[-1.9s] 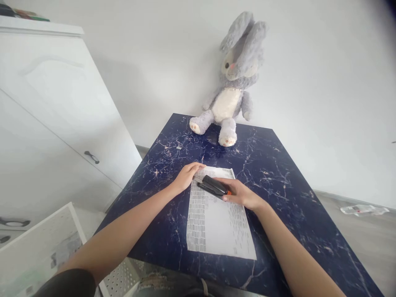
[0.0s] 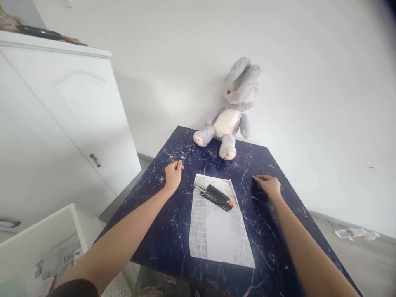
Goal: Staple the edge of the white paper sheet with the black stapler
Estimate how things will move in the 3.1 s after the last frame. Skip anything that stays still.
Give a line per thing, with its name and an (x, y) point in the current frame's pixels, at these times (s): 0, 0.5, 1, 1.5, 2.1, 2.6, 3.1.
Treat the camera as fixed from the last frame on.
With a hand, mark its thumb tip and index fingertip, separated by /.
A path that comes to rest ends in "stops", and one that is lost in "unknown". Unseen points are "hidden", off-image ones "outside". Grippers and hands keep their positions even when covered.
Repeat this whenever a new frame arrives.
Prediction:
small strip of staples: (183, 158) (180, 155) (195, 165) (202, 172) hidden hidden hidden
left hand: (181, 161)/(184, 170) (177, 161)/(181, 167) (196, 169)/(196, 162) (201, 174)/(201, 172) (204, 190)/(205, 189) stops
right hand: (256, 176)/(258, 176) (182, 158)/(180, 154) (196, 168)/(198, 164) (203, 172)/(207, 170) (223, 190)/(223, 194) (223, 191)/(222, 195) (216, 199)/(214, 195)

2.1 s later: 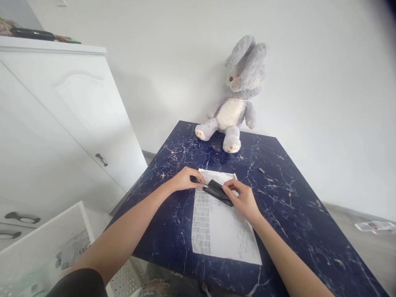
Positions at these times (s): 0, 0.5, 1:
right hand: (225, 186)/(225, 190) (225, 187)/(225, 190) (218, 195)/(216, 191)

